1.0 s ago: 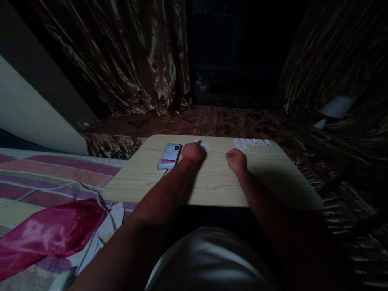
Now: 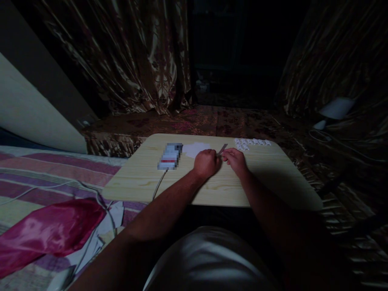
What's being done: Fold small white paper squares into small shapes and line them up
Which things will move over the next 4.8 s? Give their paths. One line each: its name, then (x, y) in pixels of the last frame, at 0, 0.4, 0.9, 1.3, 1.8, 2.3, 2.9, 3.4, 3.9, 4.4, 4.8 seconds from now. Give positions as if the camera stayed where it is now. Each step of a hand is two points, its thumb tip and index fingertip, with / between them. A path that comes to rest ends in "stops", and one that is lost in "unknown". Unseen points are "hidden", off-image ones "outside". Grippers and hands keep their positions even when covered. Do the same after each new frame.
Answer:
white paper sheet: (222, 150) (221, 148) (223, 158) (222, 163) (220, 169) stops

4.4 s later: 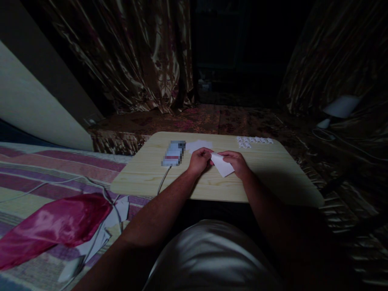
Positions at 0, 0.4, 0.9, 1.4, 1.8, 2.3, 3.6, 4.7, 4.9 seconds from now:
white paper sheet: (222, 165) (222, 166) (222, 166) (220, 165) (219, 165) (218, 162) (216, 162) (212, 171) (210, 173)
left hand: (213, 154)/(213, 153) (213, 154)/(214, 154) (213, 154)/(215, 154) (212, 155)/(213, 151) (212, 155)/(213, 153) (217, 158)/(214, 156) (213, 155)/(211, 157) (214, 159)/(212, 161) (216, 163)/(214, 165)
right hand: (223, 159)/(219, 155) (221, 157)/(218, 156) (222, 156)/(218, 155) (218, 162)/(217, 158) (217, 162)/(218, 162) (219, 158)/(221, 160) (218, 160)/(220, 164) (223, 156)/(220, 154) (222, 159)/(219, 157)

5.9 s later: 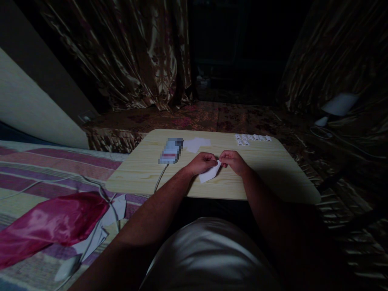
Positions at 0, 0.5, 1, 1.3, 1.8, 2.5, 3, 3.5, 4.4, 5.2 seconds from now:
white paper sheet: (210, 171) (211, 168) (211, 168) (212, 169) (213, 169) (213, 166) (214, 158) (213, 157) (212, 157) (214, 168)
left hand: (218, 164)/(215, 166) (217, 161)/(213, 164) (216, 160)/(213, 163) (217, 160)/(213, 164) (217, 160)/(213, 163) (217, 157)/(213, 161) (214, 152)/(211, 154) (213, 150)/(210, 153) (211, 150)/(209, 152) (217, 160)/(214, 161)

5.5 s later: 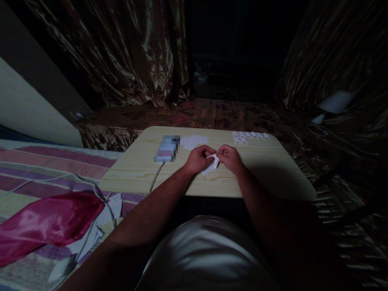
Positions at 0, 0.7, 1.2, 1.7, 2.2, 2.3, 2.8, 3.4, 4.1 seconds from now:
left hand: (215, 159)/(214, 154) (215, 159)/(214, 156) (215, 157)/(214, 156) (212, 153)/(212, 150) stops

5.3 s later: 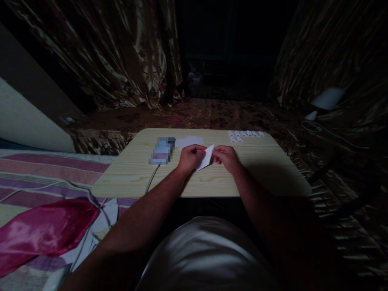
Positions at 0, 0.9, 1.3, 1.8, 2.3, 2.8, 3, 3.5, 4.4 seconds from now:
right hand: (212, 151)/(212, 155) (211, 151)/(215, 155) (218, 147)/(219, 150) (213, 150)/(216, 153) (216, 148)/(217, 153) (215, 150)/(215, 154) (213, 151)/(214, 156) (213, 152)/(213, 155) (211, 151)/(217, 155)

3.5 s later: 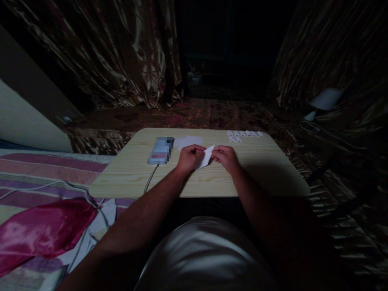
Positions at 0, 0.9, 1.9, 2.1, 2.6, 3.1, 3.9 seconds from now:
right hand: (212, 152)/(212, 155) (210, 151)/(216, 155) (220, 142)/(216, 150) (211, 150)/(213, 155) (209, 152)/(213, 157) (208, 152)/(212, 158) (206, 156)/(205, 157)

